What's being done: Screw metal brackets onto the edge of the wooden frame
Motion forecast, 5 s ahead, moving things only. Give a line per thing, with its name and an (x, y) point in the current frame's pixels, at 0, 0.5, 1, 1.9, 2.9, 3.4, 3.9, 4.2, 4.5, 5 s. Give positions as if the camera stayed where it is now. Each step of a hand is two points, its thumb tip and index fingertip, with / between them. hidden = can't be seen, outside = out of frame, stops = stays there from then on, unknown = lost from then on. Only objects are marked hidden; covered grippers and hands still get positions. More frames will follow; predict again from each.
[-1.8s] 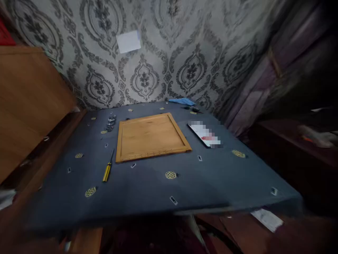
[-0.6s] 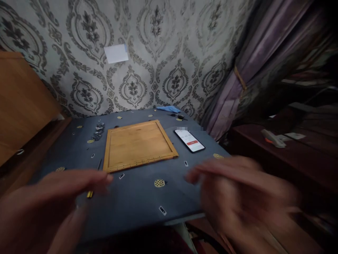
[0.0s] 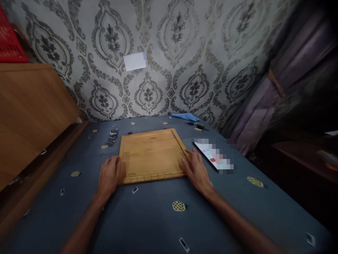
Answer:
yellow and black screwdriver: (106, 196) (106, 196) (106, 196) (107, 189) (138, 167) (139, 167) (155, 151) (160, 148) stops
silver metal bracket: hidden hidden hidden hidden hidden hidden (110, 146) (111, 154) stops
left hand: (119, 162)/(121, 161) (119, 163)/(122, 162) (112, 161)/(113, 162) (112, 176)/(111, 171) (125, 142)/(125, 144) (110, 143)/(107, 139) (105, 147)/(106, 148) (106, 155)/(107, 157) (107, 145)/(108, 144) (107, 147)/(105, 143)
right hand: (184, 158)/(184, 152) (184, 158)/(184, 151) (185, 158)/(186, 152) (159, 180)/(153, 178) (142, 169)/(137, 163) (136, 178)/(135, 174) (160, 155)/(158, 153) (163, 151)/(164, 149) stops

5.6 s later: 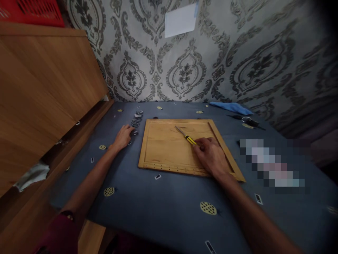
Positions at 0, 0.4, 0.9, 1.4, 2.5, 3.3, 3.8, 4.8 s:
left hand: (136, 132)/(135, 128) (128, 137)/(126, 132) (132, 139)/(131, 134) (132, 138)/(131, 132) (132, 136)/(130, 131) (131, 136)/(131, 136) stops
right hand: (194, 144)/(194, 143) (192, 142)/(195, 141) (191, 143)/(195, 140) (194, 142)/(194, 141) (191, 142)/(195, 138) (137, 138)/(138, 133) (136, 134)/(137, 128) (136, 130)/(137, 126)

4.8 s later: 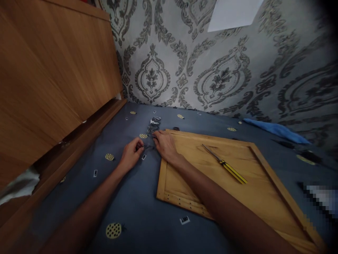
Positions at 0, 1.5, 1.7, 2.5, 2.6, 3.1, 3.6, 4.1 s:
silver metal bracket: (149, 147) (150, 144) (150, 145) (150, 145) (150, 145) (150, 139) (169, 163) (179, 180)
left hand: (142, 149)/(143, 147) (137, 146)/(145, 145) (137, 147)/(146, 146) (137, 149)/(146, 146) (137, 147)/(145, 145) (151, 150)/(148, 138) (169, 171)/(167, 156) (175, 184)/(178, 173)
right hand: (150, 140)/(152, 134) (150, 146)/(150, 140) (150, 147)/(151, 140) (151, 148)/(152, 144) (151, 147)/(152, 143) (149, 143)/(151, 143) (168, 171)/(169, 178) (177, 188)/(177, 196)

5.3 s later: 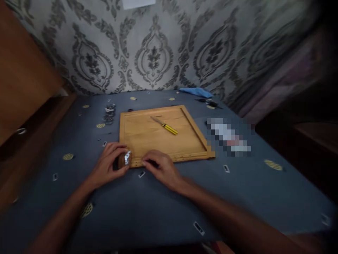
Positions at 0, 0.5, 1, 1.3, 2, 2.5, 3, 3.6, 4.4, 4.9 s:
silver metal bracket: (127, 157) (123, 156) (122, 166) (126, 169) stops
left hand: (125, 163)/(128, 153) (122, 163)/(124, 151) (122, 175)/(125, 160) (126, 179)/(130, 162) (128, 180)/(127, 163) stops
right hand: (141, 161)/(140, 165) (160, 138)/(157, 138) (138, 164)/(135, 165) (135, 171)/(128, 169) stops

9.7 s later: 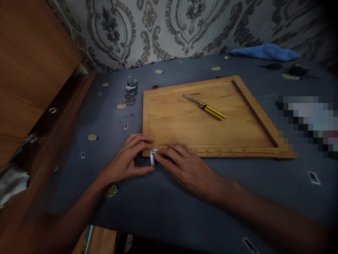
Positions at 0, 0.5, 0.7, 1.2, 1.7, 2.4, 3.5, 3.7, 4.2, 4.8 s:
small dark screw: (131, 115) (131, 115) (131, 115) (131, 115) (131, 115) (131, 115) (133, 117) (134, 117) (134, 116) (149, 115)
right hand: (165, 164)/(154, 157) (165, 162)/(155, 157) (164, 162)/(154, 157) (165, 163)/(154, 157) (165, 164)/(156, 158) (165, 163)/(155, 159) (131, 118)/(131, 112) (131, 117)/(131, 110) (130, 118)/(130, 111) (144, 116)/(146, 111)

